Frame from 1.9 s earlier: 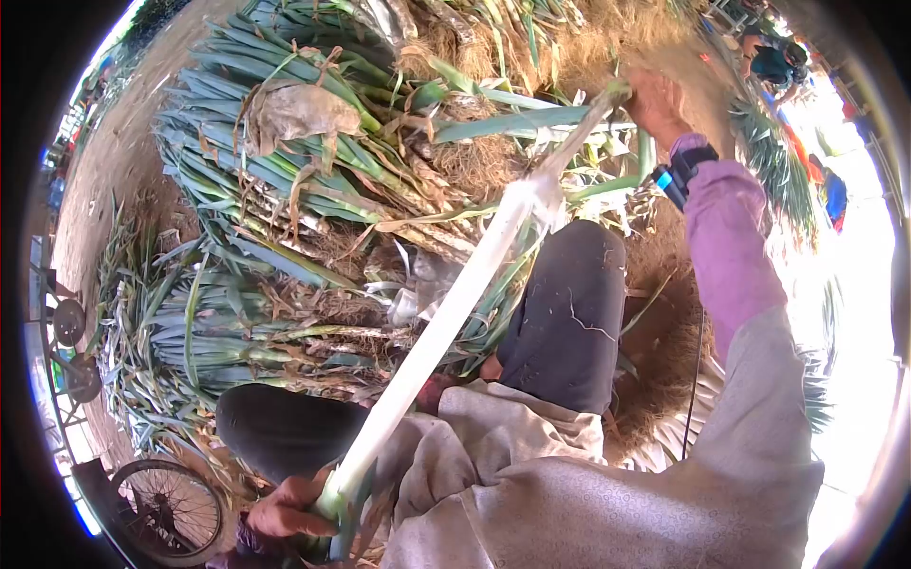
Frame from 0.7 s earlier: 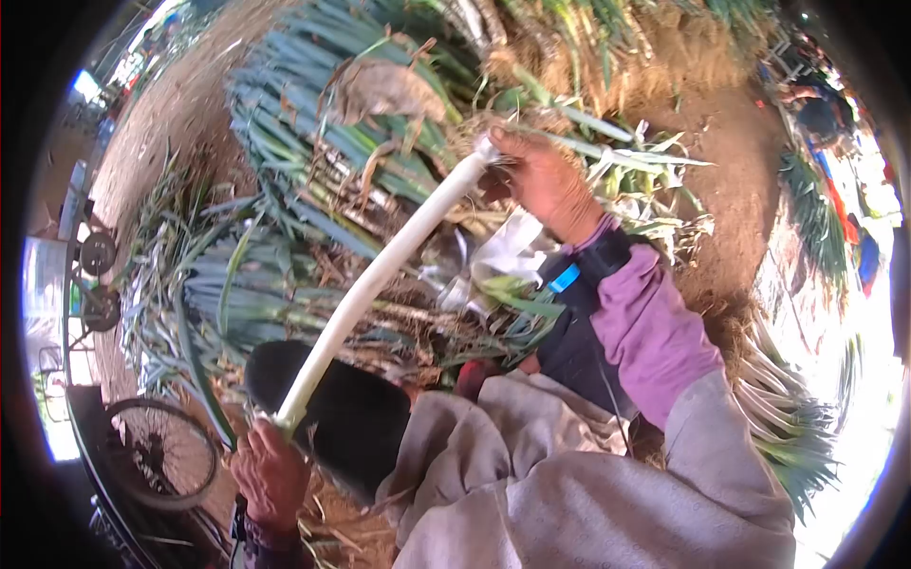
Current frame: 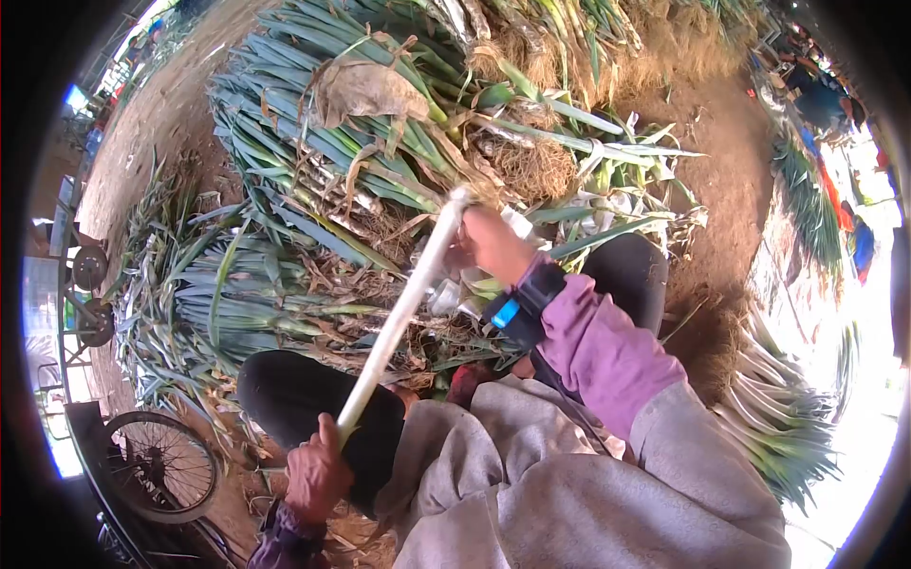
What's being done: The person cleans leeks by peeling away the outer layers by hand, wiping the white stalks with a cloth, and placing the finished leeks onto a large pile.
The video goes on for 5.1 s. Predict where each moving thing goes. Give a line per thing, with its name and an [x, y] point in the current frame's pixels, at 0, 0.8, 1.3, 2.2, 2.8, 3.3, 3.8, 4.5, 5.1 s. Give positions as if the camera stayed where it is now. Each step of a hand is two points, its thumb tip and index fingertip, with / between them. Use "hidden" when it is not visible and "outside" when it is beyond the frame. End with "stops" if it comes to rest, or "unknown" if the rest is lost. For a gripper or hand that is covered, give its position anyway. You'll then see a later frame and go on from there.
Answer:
long leek with white stalk: [384, 349] [245, 339] [260, 320] [317, 302] [352, 318] [336, 357] [341, 341] [337, 352] [369, 332]
beige wiping cloth: [367, 92] [367, 92] [414, 168] [360, 338] [403, 345] [444, 391] [498, 309] [437, 348] [423, 367]
left hand: [327, 455]/[320, 412] [290, 446]/[282, 414] [293, 396]/[281, 374] [357, 406]/[296, 367] [384, 445]/[335, 378] [367, 439]/[360, 381] [375, 421]/[367, 389] [373, 426]/[355, 402] [379, 419]/[326, 375]
right hand: [456, 210]/[445, 223] [401, 111]/[422, 91] [420, 141]/[384, 124] [305, 382]/[313, 365] [342, 367]/[370, 366] [430, 421]/[424, 413] [431, 349]/[448, 310] [377, 394]/[381, 356] [386, 406]/[387, 367]

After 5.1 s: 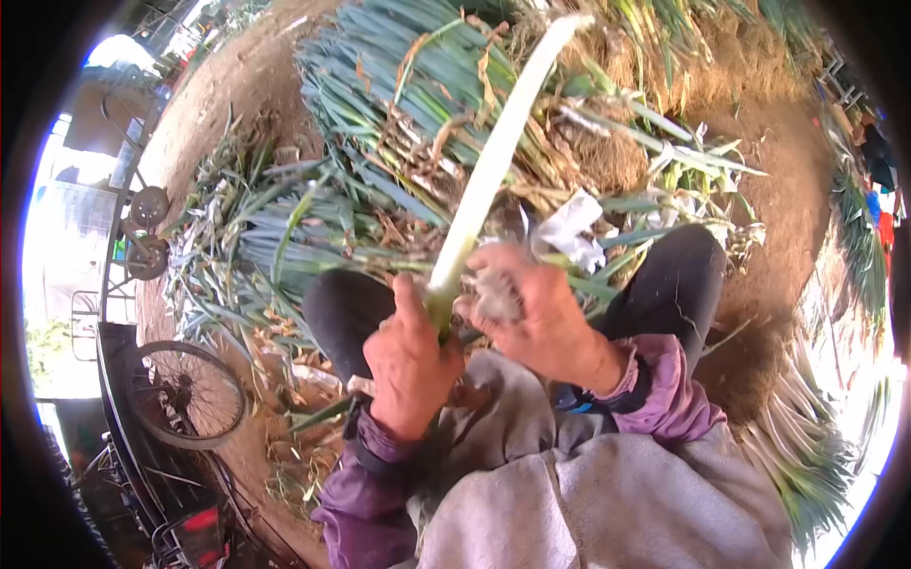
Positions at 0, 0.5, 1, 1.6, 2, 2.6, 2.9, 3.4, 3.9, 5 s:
long leek with white stalk: [455, 249] [463, 224] [420, 229] [479, 283] [492, 295] [480, 256] [460, 290] [482, 243] [461, 237] [501, 266]
beige wiping cloth: [498, 292] [499, 276] [479, 271] [512, 273] [587, 153] [530, 269] [535, 248] [503, 322] [619, 194] [681, 278]
left hand: [445, 338]/[406, 281] [457, 338]/[416, 278] [437, 327]/[419, 298] [488, 387]/[475, 348] [487, 400]/[478, 359] [465, 399]/[461, 359] [451, 414]/[457, 373] [453, 379]/[458, 344] [430, 393]/[424, 361] [416, 364]/[408, 333]
right hand: [466, 303]/[476, 264] [471, 314]/[465, 275] [477, 294]/[477, 242] [488, 179]/[507, 164] [528, 163]/[535, 146] [471, 331]/[467, 305] [555, 172]/[574, 158] [437, 390]/[441, 346] [681, 196]/[709, 195] [773, 121]/[768, 127]

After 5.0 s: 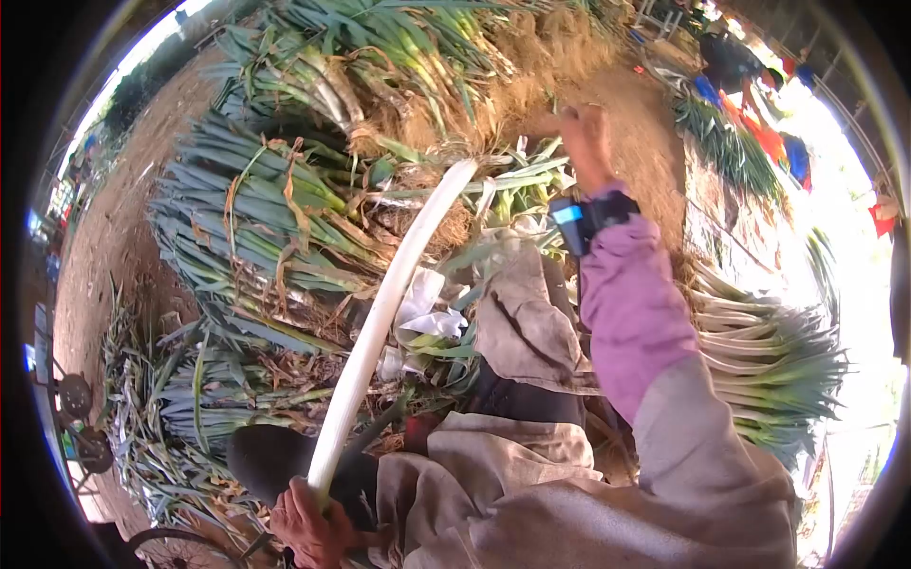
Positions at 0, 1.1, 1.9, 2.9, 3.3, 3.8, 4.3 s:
long leek with white stalk: [349, 391] [370, 423] [400, 438] [335, 409] [365, 396] [379, 384] [295, 362]
beige wiping cloth: [524, 316] [449, 297] [396, 328] [491, 441] [513, 469] stops
left hand: [323, 497]/[301, 476] [339, 510]/[313, 496] [379, 525]/[355, 491] [300, 438]/[283, 411] [322, 435]/[302, 405] [331, 429]/[311, 398] [277, 438]/[241, 406]
right hand: [558, 115]/[556, 124] [472, 277]/[469, 242] [413, 290]/[413, 321] [540, 458]/[542, 436] [410, 413]/[396, 396] [411, 401]/[395, 389] [617, 259]/[619, 249]

